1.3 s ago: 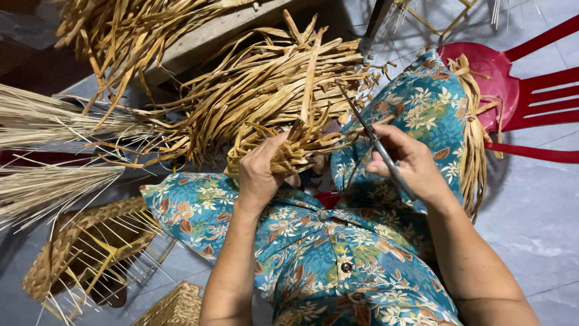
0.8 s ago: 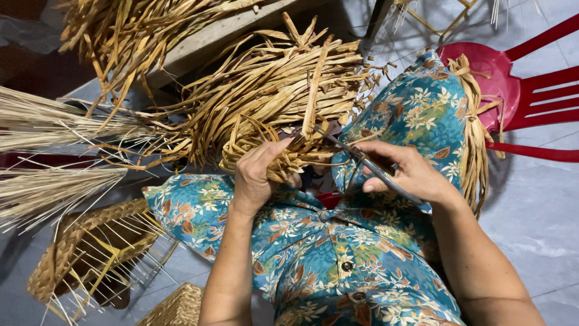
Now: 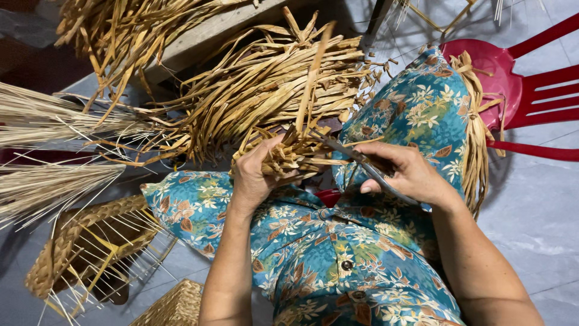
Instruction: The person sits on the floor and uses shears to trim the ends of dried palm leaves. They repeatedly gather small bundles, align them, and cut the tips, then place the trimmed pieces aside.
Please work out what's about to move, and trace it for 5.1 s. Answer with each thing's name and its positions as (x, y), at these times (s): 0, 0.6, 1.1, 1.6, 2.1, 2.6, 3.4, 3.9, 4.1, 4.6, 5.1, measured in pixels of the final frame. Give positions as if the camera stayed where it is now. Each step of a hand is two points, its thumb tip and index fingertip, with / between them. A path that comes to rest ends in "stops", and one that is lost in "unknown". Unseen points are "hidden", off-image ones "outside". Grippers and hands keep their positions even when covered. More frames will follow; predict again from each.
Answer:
metal shears: (360, 160) (358, 160) (376, 142) (358, 162) (358, 162) (353, 159) (360, 162) (324, 164) (313, 155) (335, 129) (343, 125)
small bundle of dried palm leaves: (288, 152) (290, 157) (291, 157) (287, 158) (286, 162) (290, 167) (250, 160) (246, 172) (250, 176) (241, 180) (241, 178)
left hand: (299, 171)/(286, 135) (301, 174)/(294, 140) (277, 163)/(278, 138) (276, 162)/(275, 137) (276, 167)/(277, 145) (286, 169)/(281, 146) (240, 149)/(240, 141) (235, 170)/(236, 141) (237, 179)/(246, 150) (227, 181)/(227, 147) (231, 180)/(233, 153)
right hand: (363, 192)/(357, 149) (359, 188)/(351, 148) (366, 172)/(362, 140) (360, 196)/(353, 148) (358, 194)/(352, 147) (354, 186)/(351, 148) (359, 182)/(345, 161) (329, 175)/(310, 167) (323, 159)/(297, 161) (321, 144)/(319, 126) (328, 141)/(329, 122)

